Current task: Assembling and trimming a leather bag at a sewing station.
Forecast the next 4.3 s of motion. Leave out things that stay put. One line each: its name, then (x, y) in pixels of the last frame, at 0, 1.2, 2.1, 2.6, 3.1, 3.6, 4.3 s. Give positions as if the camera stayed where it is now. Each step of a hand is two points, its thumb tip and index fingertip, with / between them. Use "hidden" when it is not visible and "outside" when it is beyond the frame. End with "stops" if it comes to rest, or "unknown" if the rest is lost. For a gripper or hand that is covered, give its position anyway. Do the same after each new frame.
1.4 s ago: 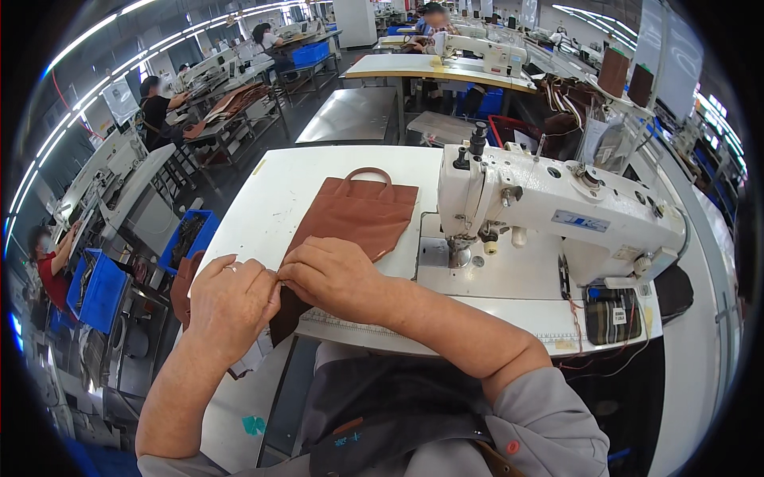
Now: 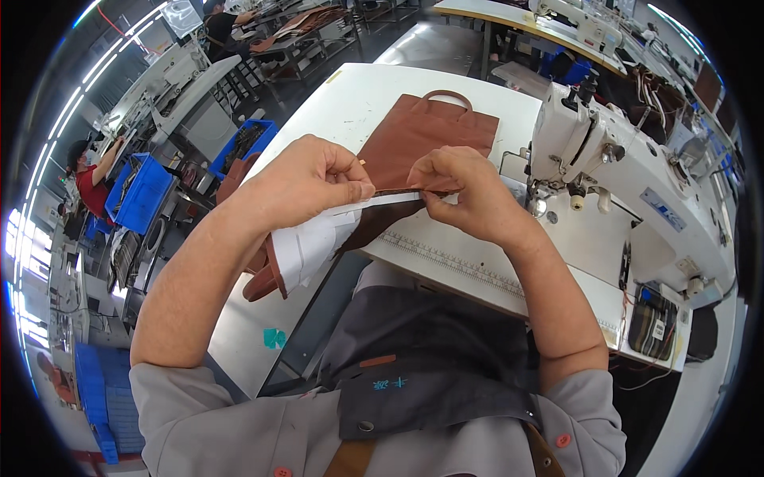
brown leather bag panel with handles: (400, 161) (419, 201) (414, 214) (411, 215) (403, 210) (390, 208) (393, 209)
left hand: (367, 194)/(360, 198) (407, 246)/(395, 253) (416, 258)/(409, 264) (418, 270)/(410, 273) (415, 288)/(411, 289) (427, 294)/(422, 294) (446, 297)/(440, 292)
right hand: (432, 193)/(419, 179) (427, 237)/(432, 233) (422, 293)/(422, 270) (421, 269)/(417, 292) (424, 280)/(416, 300) (432, 288)/(426, 305) (459, 288)/(449, 303)

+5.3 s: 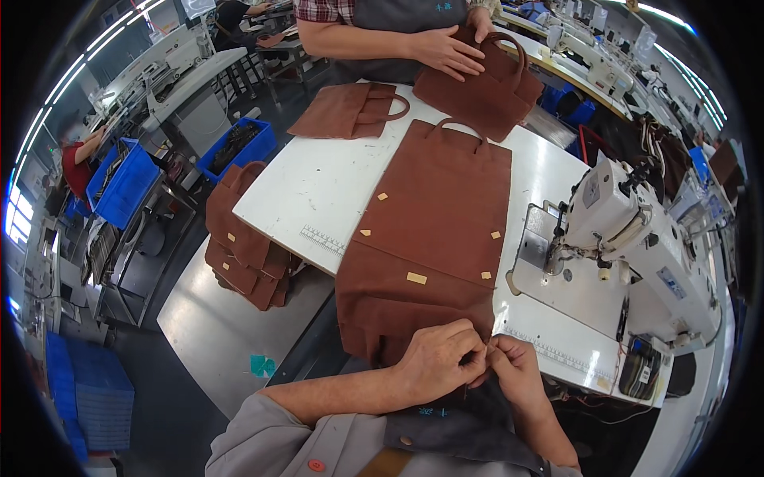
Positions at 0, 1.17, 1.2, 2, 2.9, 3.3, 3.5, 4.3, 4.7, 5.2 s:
brown leather bag panel with handles: (425, 260) (456, 210) (459, 210) (475, 219) (476, 219) (472, 222) (469, 221) (467, 220) stops
left hand: (479, 356)/(472, 353) (493, 250)/(506, 210) (494, 250)/(508, 211) (492, 293)/(504, 292) (487, 300)/(478, 292) (472, 302)/(465, 293) (467, 302)/(461, 293) (461, 301)/(458, 295) (453, 294)/(453, 294) (453, 297)/(453, 296)
right hand: (487, 349)/(478, 358) (508, 304)/(506, 308) (509, 305)/(508, 306) (507, 326)/(507, 310) (492, 334)/(494, 311) (487, 334)/(485, 308) (484, 330)/(481, 308) (479, 328)/(481, 316) (489, 307)/(490, 304) (466, 302)/(465, 311)

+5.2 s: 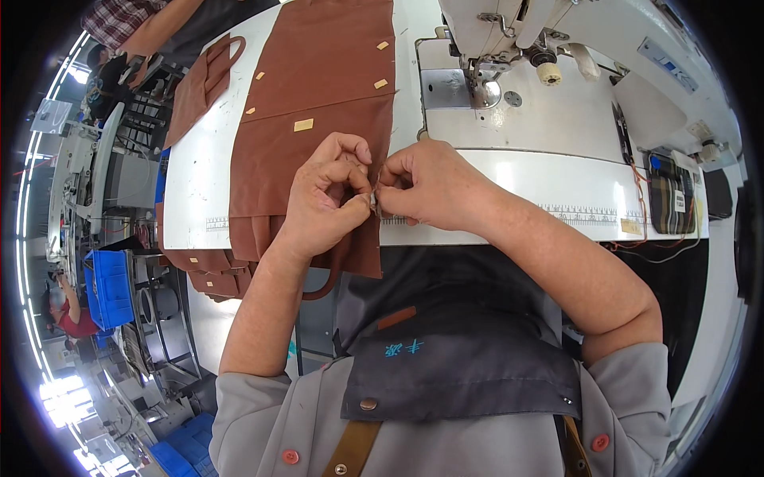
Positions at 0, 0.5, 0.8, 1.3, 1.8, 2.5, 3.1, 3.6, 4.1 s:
left hand: (365, 200)/(362, 201) (362, 201)/(358, 201) (369, 198)/(359, 197) (357, 199)/(354, 201) (356, 200)/(355, 200) (381, 199)/(372, 199) (396, 192)/(377, 192) (393, 195)/(372, 199) (366, 188)/(357, 190)
right hand: (383, 199)/(392, 207) (390, 202)/(398, 212) (391, 202)/(396, 213) (383, 204)/(396, 213) (383, 190)/(391, 194) (394, 182)/(406, 178) (408, 178)/(415, 176) (406, 183)/(415, 183) (400, 180)/(403, 165)

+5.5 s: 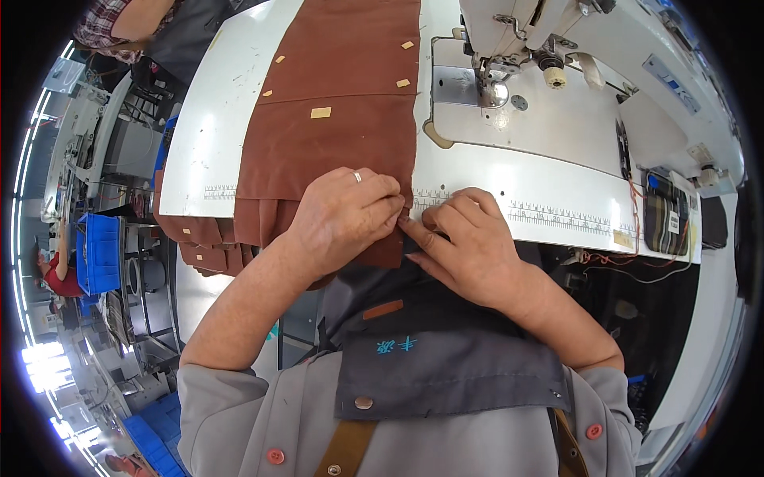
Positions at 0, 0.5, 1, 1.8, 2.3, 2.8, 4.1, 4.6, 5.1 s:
brown leather bag panel with handles: (334, 105) (351, 98) (350, 98) (346, 97) (346, 98) (352, 97) stops
black thread snips: (622, 149) (622, 149) (622, 149) (622, 149) (622, 149) (622, 149) (476, 217) (469, 216) (474, 210)
left hand: (391, 214)/(397, 205) (415, 194)/(423, 186) (415, 196)/(424, 188) (411, 195)/(420, 189) (413, 196)/(420, 187) (413, 195)/(421, 189) (424, 190)/(425, 185) (428, 187)/(427, 185) (433, 188)/(431, 186)
right hand: (424, 254)/(413, 230) (446, 241)/(436, 212) (450, 241)/(436, 212) (450, 238)/(440, 212) (451, 240)/(434, 210) (473, 223)/(469, 199) (470, 232)/(476, 204) (462, 222)/(467, 203) (465, 216)/(471, 199)

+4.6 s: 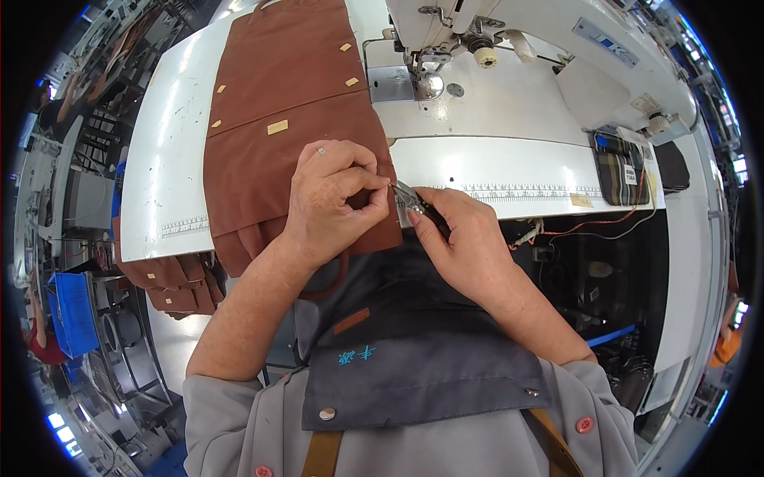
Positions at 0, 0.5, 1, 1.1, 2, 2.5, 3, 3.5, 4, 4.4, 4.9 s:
brown leather bag panel with handles: (288, 117) (291, 115) (298, 114) (300, 113) (302, 114) stops
black thread snips: (423, 207) (426, 201) (436, 196) (434, 196) (423, 252) (423, 247) (426, 246) (448, 211) (432, 193) stops
left hand: (377, 187)/(375, 185) (383, 188)/(380, 185) (385, 186)/(389, 182) (384, 185)/(389, 181) (387, 193)/(390, 184) (385, 197)/(392, 188) (377, 200)/(389, 185) (384, 190)/(389, 183) (383, 188)/(388, 186) (380, 193)/(389, 191) (378, 207)/(393, 196)
right hand: (417, 216)/(419, 196) (419, 209)/(422, 191) (429, 204)/(436, 190) (427, 201)/(435, 189) (425, 238)/(406, 200) (427, 234)/(407, 201) (428, 236)/(410, 205) (439, 224)/(435, 194) (430, 205)/(427, 191) stops

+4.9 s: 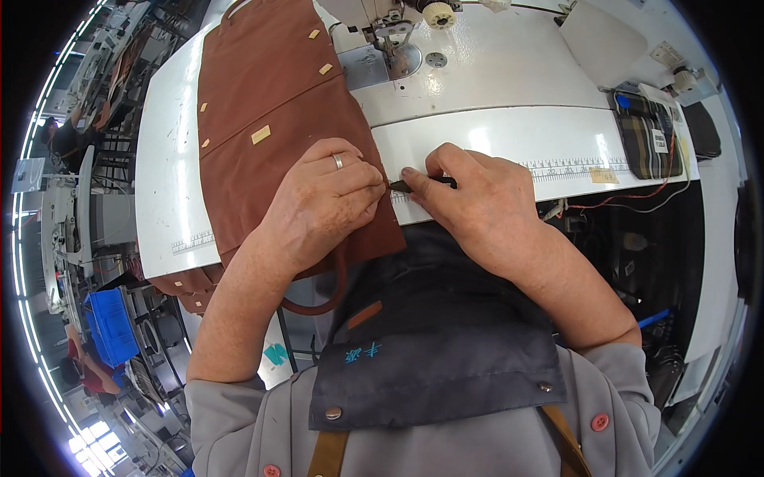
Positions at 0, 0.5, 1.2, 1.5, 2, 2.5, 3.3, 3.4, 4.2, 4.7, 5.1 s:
left hand: (368, 204)/(380, 191) (373, 193)/(377, 180) (376, 199)/(378, 188) (368, 199)/(378, 183) (366, 217)/(381, 182) (383, 195)/(387, 176) (377, 217)/(386, 187) (379, 223)/(388, 187) (385, 236)/(384, 184) (272, 247)/(260, 219) (224, 272)/(215, 259)

